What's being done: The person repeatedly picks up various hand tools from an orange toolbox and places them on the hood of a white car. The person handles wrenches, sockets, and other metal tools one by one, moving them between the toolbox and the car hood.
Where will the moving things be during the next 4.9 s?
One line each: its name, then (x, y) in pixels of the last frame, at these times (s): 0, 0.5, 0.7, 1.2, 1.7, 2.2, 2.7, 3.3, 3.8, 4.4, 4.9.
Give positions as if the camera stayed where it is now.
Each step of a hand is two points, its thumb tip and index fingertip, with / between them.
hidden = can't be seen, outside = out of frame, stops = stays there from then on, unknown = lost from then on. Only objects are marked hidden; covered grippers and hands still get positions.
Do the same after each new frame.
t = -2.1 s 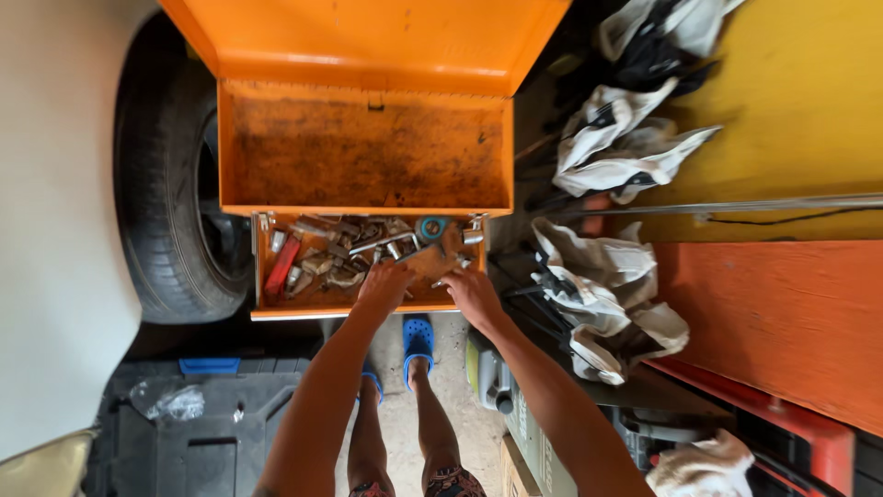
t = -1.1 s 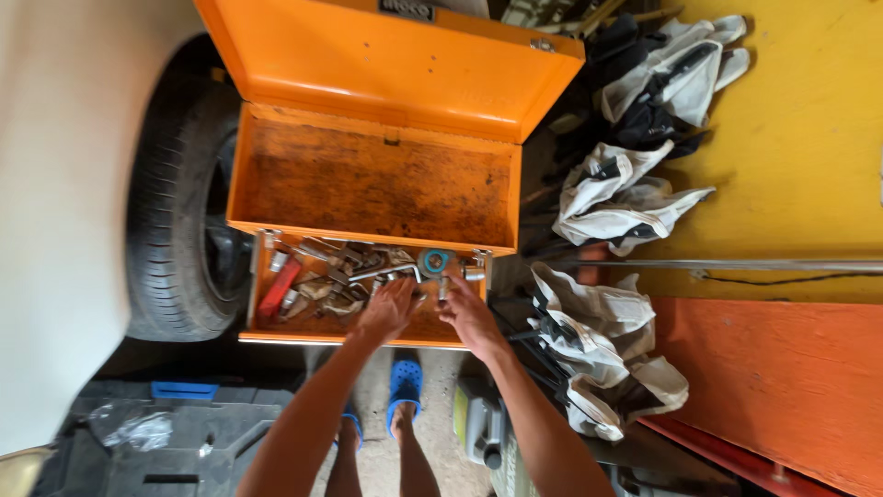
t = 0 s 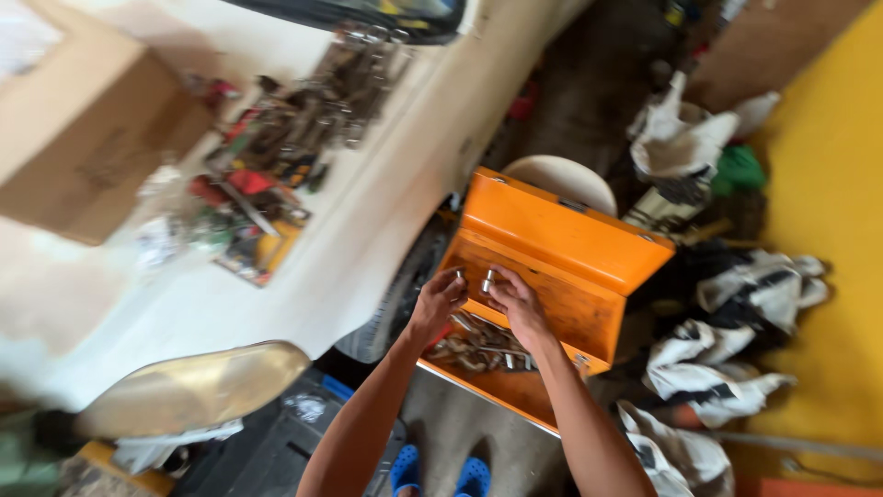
chrome socket: (488, 282) (359, 236) (337, 225) (300, 204) (299, 184) (279, 175) (297, 109) hidden hidden hidden hidden
small metal socket: (459, 277) (312, 244) (287, 238) (255, 228) (275, 212) (254, 197) (264, 132) hidden hidden hidden hidden
left hand: (458, 278)/(463, 270) (313, 247)/(314, 236) (294, 240)/(294, 229) (258, 229)/(251, 225) (280, 213)/(277, 205) (266, 198)/(250, 188) (268, 138)/(259, 130) (286, 124)/(284, 117) (272, 128)/(267, 99) (346, 184)/(339, 158) (477, 248)/(483, 223)
right hand: (494, 290)/(493, 269) (361, 242)/(359, 227) (339, 229)/(337, 215) (299, 207)/(299, 195) (296, 188)/(290, 175) (279, 177)/(278, 167) (299, 116)/(299, 100) (312, 115)/(301, 109) (309, 113)/(298, 88) (381, 189)/(380, 155) (524, 280)/(544, 253)

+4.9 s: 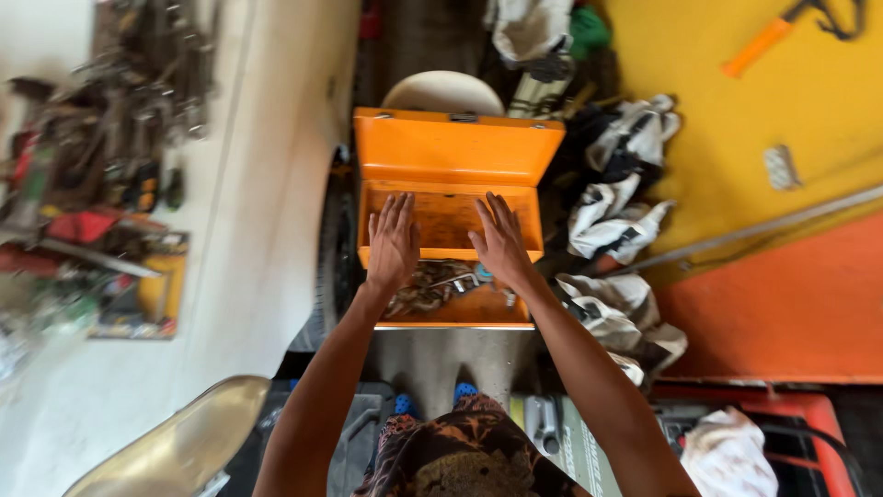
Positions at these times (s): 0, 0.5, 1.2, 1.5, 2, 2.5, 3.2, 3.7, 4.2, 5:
chrome socket: hidden (497, 295) (497, 295) (497, 295) (497, 295) (497, 295) (482, 284) (468, 274) (376, 254) (211, 234)
thin dark metal bit: hidden hidden hidden hidden hidden hidden (475, 281) (445, 279) (359, 260) (174, 262)
left hand: (415, 222)/(409, 194) (504, 237)/(504, 212) (491, 235)/(488, 215) (484, 254)/(482, 238) (481, 298)/(482, 296) (489, 289)/(496, 281) (475, 287)/(469, 282) (430, 284)/(438, 276) (347, 263)/(358, 258) (175, 257)/(189, 262)
right hand: (469, 232)/(478, 199) (535, 254)/(544, 227) (533, 250)/(539, 218) (528, 257)/(532, 239) (512, 302)/(514, 303) (498, 293)/(500, 292) (494, 289)/(498, 279) (471, 273)/(463, 269) (378, 256)/(371, 242) (216, 241)/(211, 234)

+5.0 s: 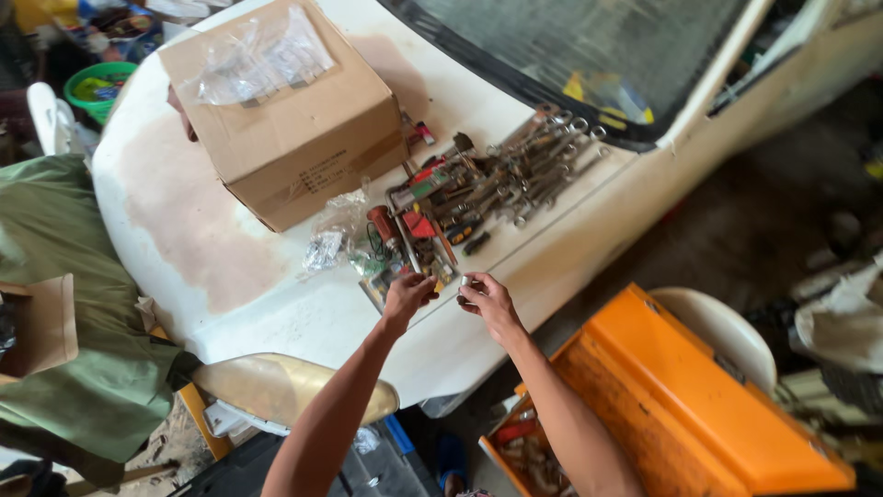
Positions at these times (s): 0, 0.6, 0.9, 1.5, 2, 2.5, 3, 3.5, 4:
chrome socket: (465, 282) (481, 191) (476, 166) hidden hidden hidden hidden hidden hidden
thin dark metal bit: (429, 277) (450, 189) hidden hidden hidden hidden hidden hidden hidden
left hand: (434, 277)/(434, 284) (450, 193)/(445, 190) (463, 170)/(458, 169) (472, 167)/(477, 156) (464, 179)/(476, 166) (491, 233)/(492, 208) (542, 325)/(544, 294) (622, 441)/(629, 426) (587, 485)/(586, 481)
right hand: (465, 290)/(464, 280) (479, 198)/(483, 183) (475, 174)/(475, 156) (483, 172)/(484, 168) (494, 185)/(496, 171) (497, 239)/(507, 214) (577, 358)/(603, 334) outside outside

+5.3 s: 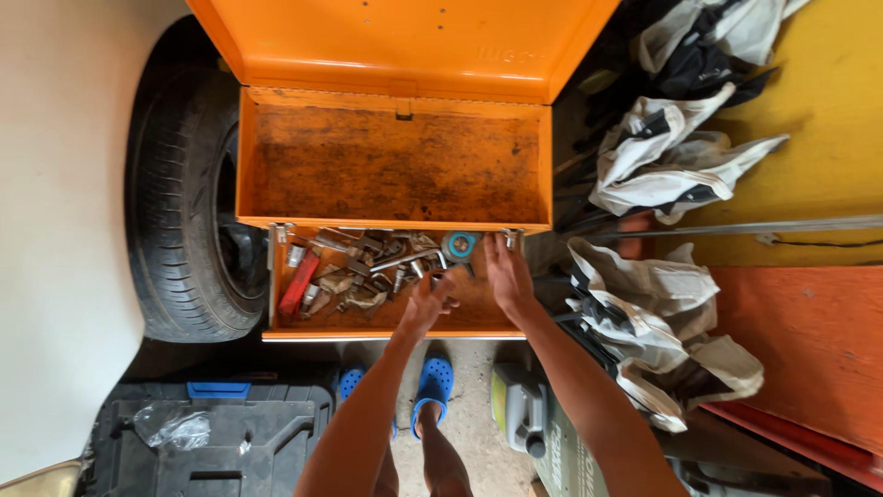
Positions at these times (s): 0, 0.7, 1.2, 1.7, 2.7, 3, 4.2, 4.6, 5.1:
large chrome socket: hidden (397, 276) (154, 313) outside outside outside outside outside hidden
small dark socket: hidden (466, 277) (265, 288) outside outside outside outside hidden hidden
left hand: (449, 276)/(449, 274) (410, 291)/(396, 265) (163, 330)/(124, 298) outside outside outside outside outside unknown
right hand: (501, 262)/(492, 235) (465, 282)/(469, 267) (255, 306)/(262, 273) outside outside outside outside outside unknown

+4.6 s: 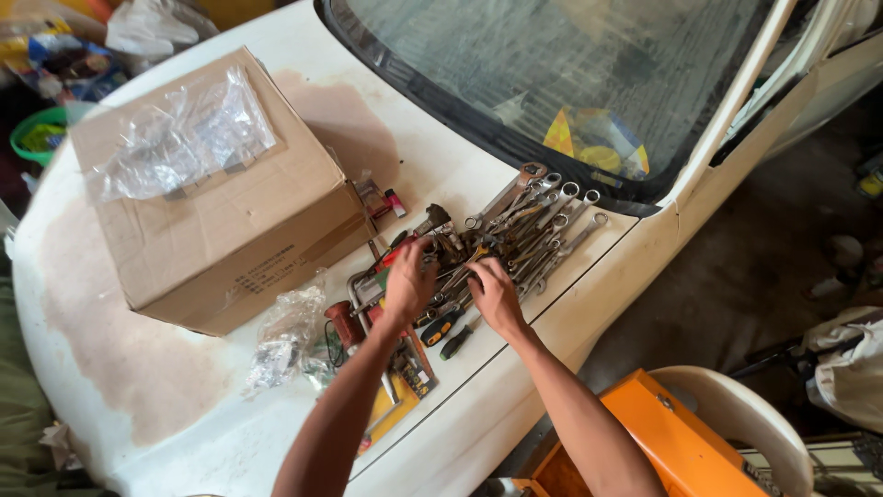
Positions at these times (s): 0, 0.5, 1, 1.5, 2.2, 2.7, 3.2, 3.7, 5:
blue tape measure: outside outside outside outside outside outside outside outside (423, 442)
left hand: (432, 266)/(427, 240) (475, 360)/(477, 334) outside/(559, 467) outside outside outside outside outside (405, 439)/(405, 412)
right hand: (470, 281)/(469, 265) (478, 375)/(489, 339) outside/(591, 476) outside outside outside outside outside (428, 445)/(428, 416)

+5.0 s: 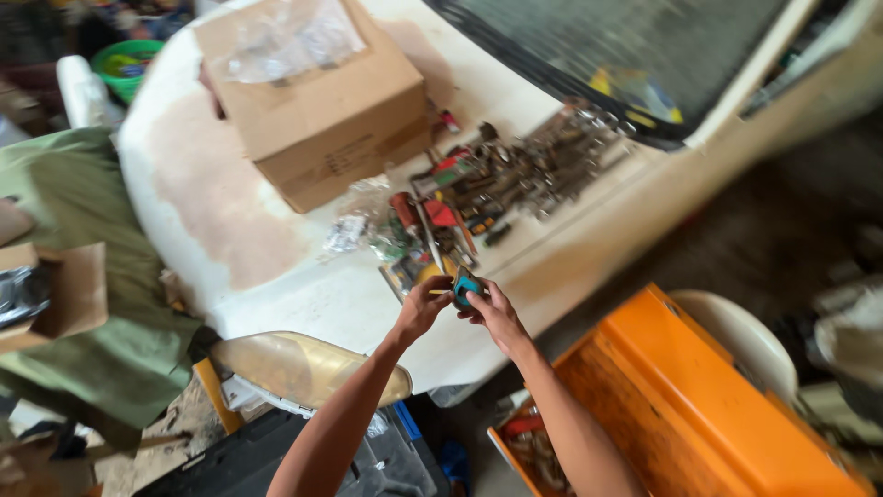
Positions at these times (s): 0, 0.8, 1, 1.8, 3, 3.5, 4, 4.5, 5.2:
blue tape measure: (466, 289) (358, 278) (354, 278) (367, 272) (367, 272) (367, 272) (367, 272) hidden hidden
left hand: (450, 294)/(450, 280) (350, 286)/(347, 285) (347, 284)/(340, 283) (404, 281)/(398, 267) (653, 458)/(660, 436) (646, 469)/(662, 436) (614, 446)/(622, 426) (562, 445)/(563, 440) (545, 440)/(545, 434)
right hand: (469, 293)/(469, 281) (372, 294)/(371, 265) (367, 296)/(366, 263) (425, 293)/(425, 270) outside outside outside outside (601, 472)/(610, 469)

